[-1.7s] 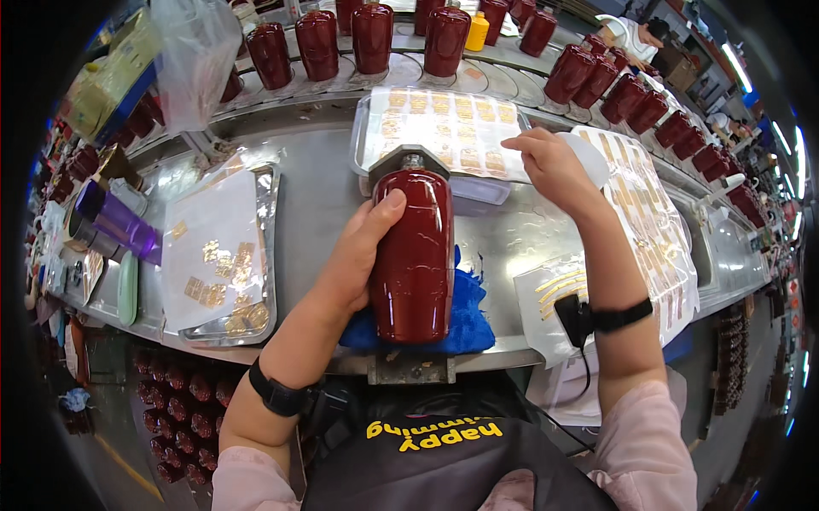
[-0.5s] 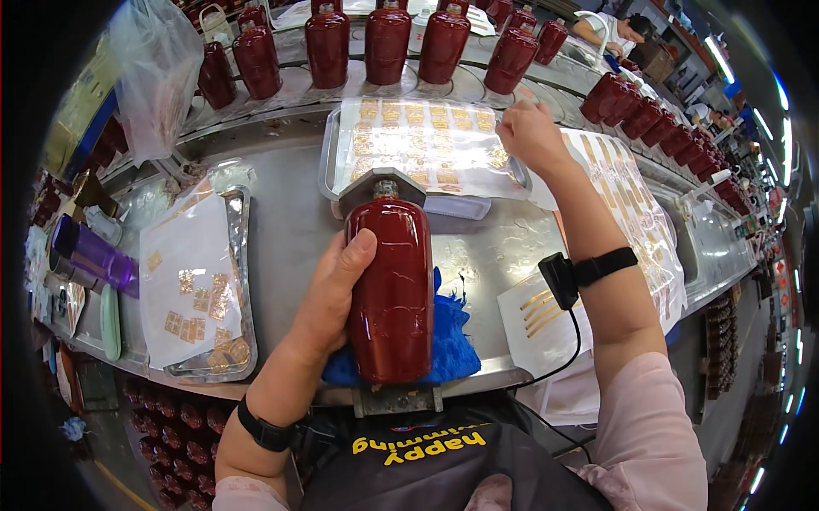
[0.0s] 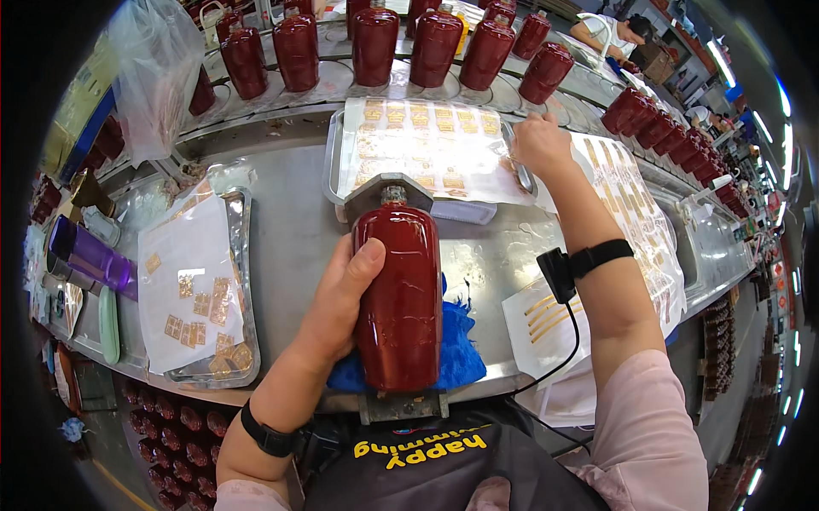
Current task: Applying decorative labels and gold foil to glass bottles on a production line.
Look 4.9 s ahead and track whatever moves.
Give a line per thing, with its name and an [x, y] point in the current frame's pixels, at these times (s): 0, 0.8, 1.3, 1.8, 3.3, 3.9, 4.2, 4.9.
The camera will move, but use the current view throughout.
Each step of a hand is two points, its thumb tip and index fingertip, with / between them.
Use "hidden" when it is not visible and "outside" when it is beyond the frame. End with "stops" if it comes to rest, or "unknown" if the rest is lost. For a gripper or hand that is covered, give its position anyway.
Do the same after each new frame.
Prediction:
gold character decal: [508, 164] [456, 215] [406, 278] [402, 278] [400, 270] stops
green scraper card: hidden [525, 186] [442, 237] [437, 237] [482, 209] [455, 238] [453, 236] [473, 260]
left hand: [378, 236]/[399, 231] [355, 237]/[396, 227] [402, 299]/[351, 231] [399, 301]/[351, 229] [391, 287]/[349, 226] [378, 231]/[368, 206] [385, 230]/[370, 208] [380, 250]/[393, 209]
right hand: [519, 142]/[522, 136] [471, 199]/[484, 192] [405, 251]/[420, 238] [401, 249]/[419, 237] [441, 208]/[444, 187] [421, 280]/[409, 231] [419, 277]/[410, 224] [467, 236]/[473, 220]

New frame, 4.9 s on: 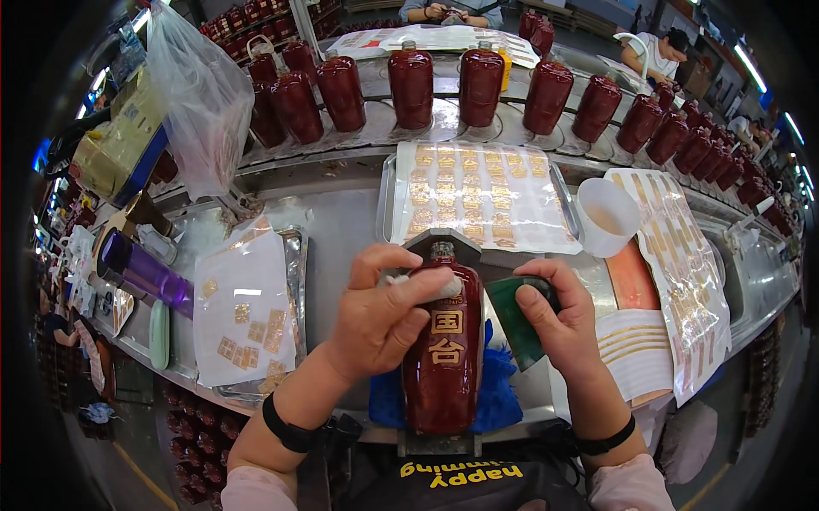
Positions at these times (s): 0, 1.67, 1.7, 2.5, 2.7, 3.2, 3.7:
green scraper card: [518, 317] [497, 294] [503, 275] [480, 338] [488, 339] [489, 348] [493, 350]
small white cloth wad: [429, 286] [421, 277] [414, 274] [414, 325] [412, 331] [397, 353] [445, 334]
left hand: [428, 310]/[442, 270] [435, 332]/[444, 274] [431, 328]/[437, 267] [431, 392]/[426, 314] [426, 390]/[422, 315] [411, 402]/[411, 342] [457, 394]/[472, 328]
right hand: [514, 294]/[521, 277] [490, 284]/[496, 270] [489, 282]/[500, 261] [472, 332]/[478, 315] [492, 318]/[486, 318] [490, 325]/[485, 329] [494, 326]/[488, 329]

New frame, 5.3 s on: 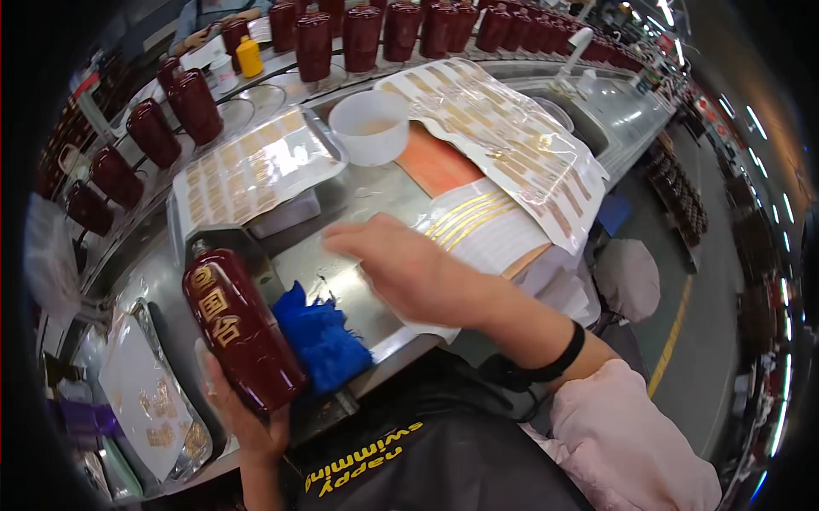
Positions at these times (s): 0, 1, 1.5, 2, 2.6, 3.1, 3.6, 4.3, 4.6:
green scraper card: [308, 280] hidden hidden hidden hidden hidden hidden hidden [396, 226]
gold band decal with green seal: hidden hidden hidden hidden hidden hidden [524, 113] [353, 231] [343, 262]
left hand: [284, 393]/[207, 353] [255, 404]/[199, 369] [261, 401]/[203, 366] [256, 418]/[196, 391] [276, 414]/[199, 387] [264, 419]/[195, 381] [254, 426]/[188, 371] [371, 242]/[362, 193] [344, 296]/[329, 203]
right hand: [365, 269]/[335, 250] [563, 146]/[551, 139] [563, 130]/[552, 127] [539, 108]/[530, 102] [538, 114]/[534, 112] [534, 109]/[533, 109] [525, 98]/[527, 95] [366, 204]/[359, 194] [356, 169]/[334, 221]

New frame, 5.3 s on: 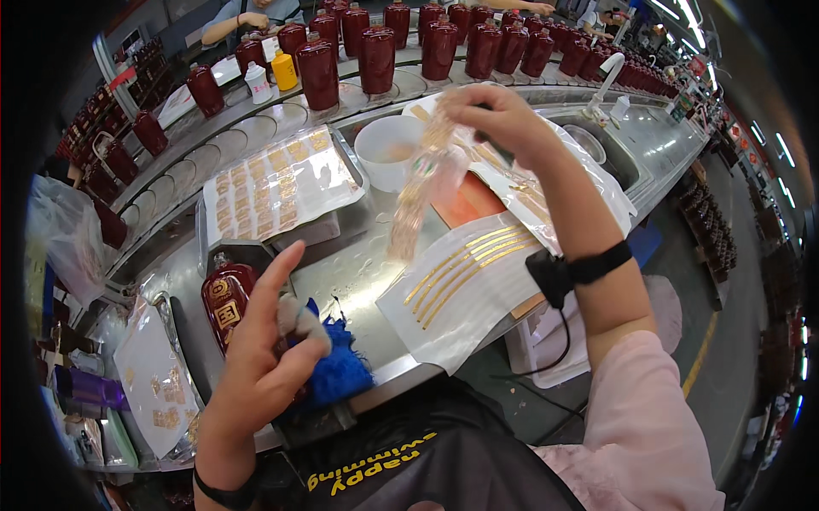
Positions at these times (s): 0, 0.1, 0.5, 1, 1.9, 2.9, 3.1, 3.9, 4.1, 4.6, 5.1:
dark red glass bottle: [238, 313] [238, 313] [238, 313] [238, 313] [238, 313] [238, 313] [238, 313] [238, 313] [238, 313] [238, 313] [232, 345]
green scraper card: [499, 149] [498, 147] [492, 133] [481, 110] [358, 331] [363, 321] [364, 321] [363, 318] [365, 317] [317, 327] [309, 341]
small white cloth wad: [299, 322] [272, 334] [194, 386] [228, 332] hidden hidden hidden hidden hidden hidden hidden
gold band decal with green seal: [422, 179] [467, 137] [534, 176] [424, 143] [282, 356] [286, 346] [286, 346] [285, 345] [285, 344] [262, 355] [264, 353]
left hand: [311, 356]/[297, 254] [292, 367]/[276, 266] [192, 390]/[170, 346] [230, 346]/[231, 310] [253, 365]/[252, 369] [253, 354]/[245, 363] [250, 353]/[244, 364] [249, 353]/[241, 359] [251, 353]/[242, 359] [221, 345]/[221, 338] [262, 367]/[229, 330]
right hand: [449, 113]/[442, 113] [493, 101]/[495, 104] [530, 144]/[537, 145] [440, 118]/[459, 107] [331, 343]/[342, 339] [336, 330]/[346, 328] [337, 330]/[346, 329] [339, 328]/[347, 326] [342, 325]/[346, 321] [316, 372]/[282, 338] [311, 382]/[270, 350]

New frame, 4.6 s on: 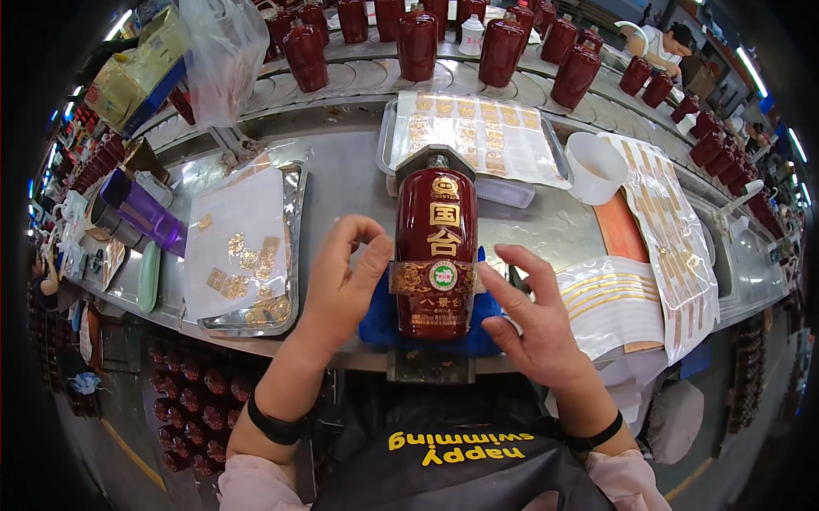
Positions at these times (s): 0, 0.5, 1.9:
gold character decal: [444, 217] [447, 217] [464, 219]
green scraper card: [518, 278] [503, 288] [513, 293]
left hand: [393, 245]/[380, 239] [430, 289]/[394, 236] [430, 336]/[401, 245]
right hand: [483, 321]/[480, 272] [469, 327]/[460, 277] [512, 301]/[510, 267]

